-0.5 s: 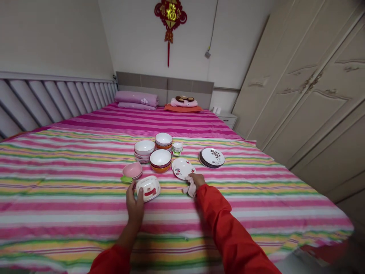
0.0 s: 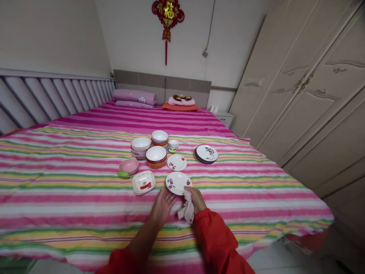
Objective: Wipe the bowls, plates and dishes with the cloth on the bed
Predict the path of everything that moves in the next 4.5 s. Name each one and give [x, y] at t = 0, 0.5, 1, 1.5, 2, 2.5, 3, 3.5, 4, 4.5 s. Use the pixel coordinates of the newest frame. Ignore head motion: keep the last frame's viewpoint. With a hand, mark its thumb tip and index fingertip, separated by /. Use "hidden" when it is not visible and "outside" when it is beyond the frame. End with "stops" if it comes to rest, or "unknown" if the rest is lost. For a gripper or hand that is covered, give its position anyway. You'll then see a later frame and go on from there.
pale pink cloth: [187, 208] [198, 201] [184, 201] [193, 194] [181, 192] [195, 203] [184, 189] [182, 205] [176, 192] [183, 203]
small white plate with red flowers: [179, 183] [175, 192] [173, 190] [173, 193] [174, 191] [174, 194] [174, 193] [174, 192] [174, 194] [177, 189]
left hand: [164, 186]/[171, 186] [165, 184]/[172, 179] [160, 182]/[172, 186] [164, 181]/[175, 178] [162, 185]/[169, 180] [165, 182]/[176, 180] [165, 183]/[174, 179] [165, 186]/[176, 185] [167, 184]/[175, 180] [162, 182]/[176, 183]
right hand: [185, 186]/[184, 190] [206, 178]/[202, 185] [163, 210]/[160, 194] [176, 190]/[175, 177] [163, 200]/[157, 184] [175, 200]/[172, 187] [171, 189]/[167, 176] [162, 214]/[164, 196] [173, 194]/[174, 181] [180, 194]/[176, 185]

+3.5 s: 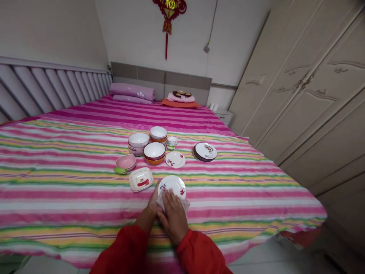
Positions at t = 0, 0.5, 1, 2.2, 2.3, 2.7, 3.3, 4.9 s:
pale pink cloth: [180, 203] [174, 190] [181, 201] [188, 199] [186, 199] [183, 192] [186, 196] [193, 184]
right hand: [160, 212]/[161, 193] [170, 192]/[172, 179] [178, 192]/[174, 182] [163, 194]/[162, 183] [167, 203]/[163, 190] [187, 198]/[183, 184] [165, 194]/[161, 180] [178, 184]/[176, 175]

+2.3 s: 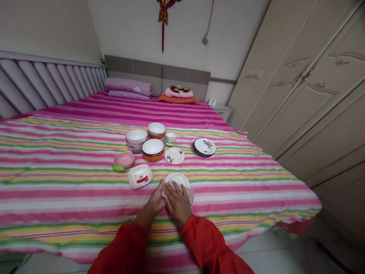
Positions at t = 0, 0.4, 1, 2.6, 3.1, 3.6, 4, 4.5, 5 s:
pale pink cloth: [186, 194] [182, 188] [185, 191] [192, 179] [184, 187] [195, 186] [185, 195] [191, 180] [191, 183]
small white plate with red flowers: [177, 186] [176, 186] [177, 185] hidden [176, 188] [187, 173] [176, 184] [178, 185] [180, 185]
right hand: [167, 198]/[162, 186] [186, 193]/[183, 180] [165, 190]/[160, 176] [178, 179]/[175, 171] [177, 203]/[176, 189] [196, 170]/[195, 167] [186, 173]/[183, 174] [169, 182]/[166, 172] [187, 197]/[180, 188]

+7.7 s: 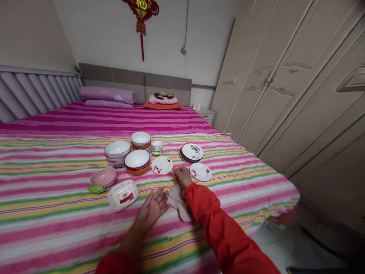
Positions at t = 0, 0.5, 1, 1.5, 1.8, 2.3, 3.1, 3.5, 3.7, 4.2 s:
pale pink cloth: [178, 202] [178, 202] [178, 202] [178, 202] [180, 203] [167, 196] [170, 191] [156, 191] [163, 179] [164, 202]
small white plate with red flowers: [162, 165] [163, 166] [166, 175] [162, 187] [162, 186] [164, 190] [168, 194] [170, 189] [166, 195] [170, 192]
right hand: [173, 168]/[176, 172] [166, 169]/[171, 167] [173, 169]/[173, 170] [172, 185]/[176, 188] [181, 207]/[182, 194] [174, 201]/[171, 190] [174, 197]/[171, 184] [161, 196]/[156, 182] [169, 185]/[166, 173] [169, 209]/[165, 192]

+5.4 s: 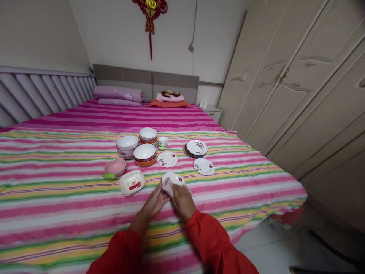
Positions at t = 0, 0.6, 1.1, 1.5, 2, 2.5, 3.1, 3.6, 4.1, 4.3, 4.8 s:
pale pink cloth: [169, 186] [184, 184] [172, 173] [163, 179] [172, 194] [181, 182] [175, 188] [185, 189] [183, 185] [179, 194] [183, 182]
right hand: [172, 194]/[169, 184] [185, 175]/[181, 174] [174, 176]/[172, 169] [168, 183]/[162, 176] [164, 206]/[155, 198] [181, 186]/[177, 177] [161, 197]/[154, 188] [175, 197]/[168, 187] [175, 191]/[172, 178] [169, 206]/[161, 194] [166, 178]/[160, 173]

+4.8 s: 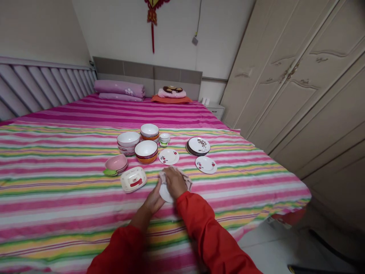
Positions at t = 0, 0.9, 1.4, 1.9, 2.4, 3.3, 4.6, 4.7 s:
pale pink cloth: [185, 180] [183, 185] [184, 183] [177, 183] [193, 182] [185, 181] [186, 175] [186, 173]
small white plate with red flowers: [171, 187] [176, 174] [170, 183] stops
right hand: [168, 176]/[162, 170] [184, 177]/[181, 170] [190, 170]/[188, 180] [155, 189]/[155, 176] [175, 182]/[170, 170] [174, 196]/[165, 183] [173, 180]/[168, 168] [169, 176]/[167, 165]

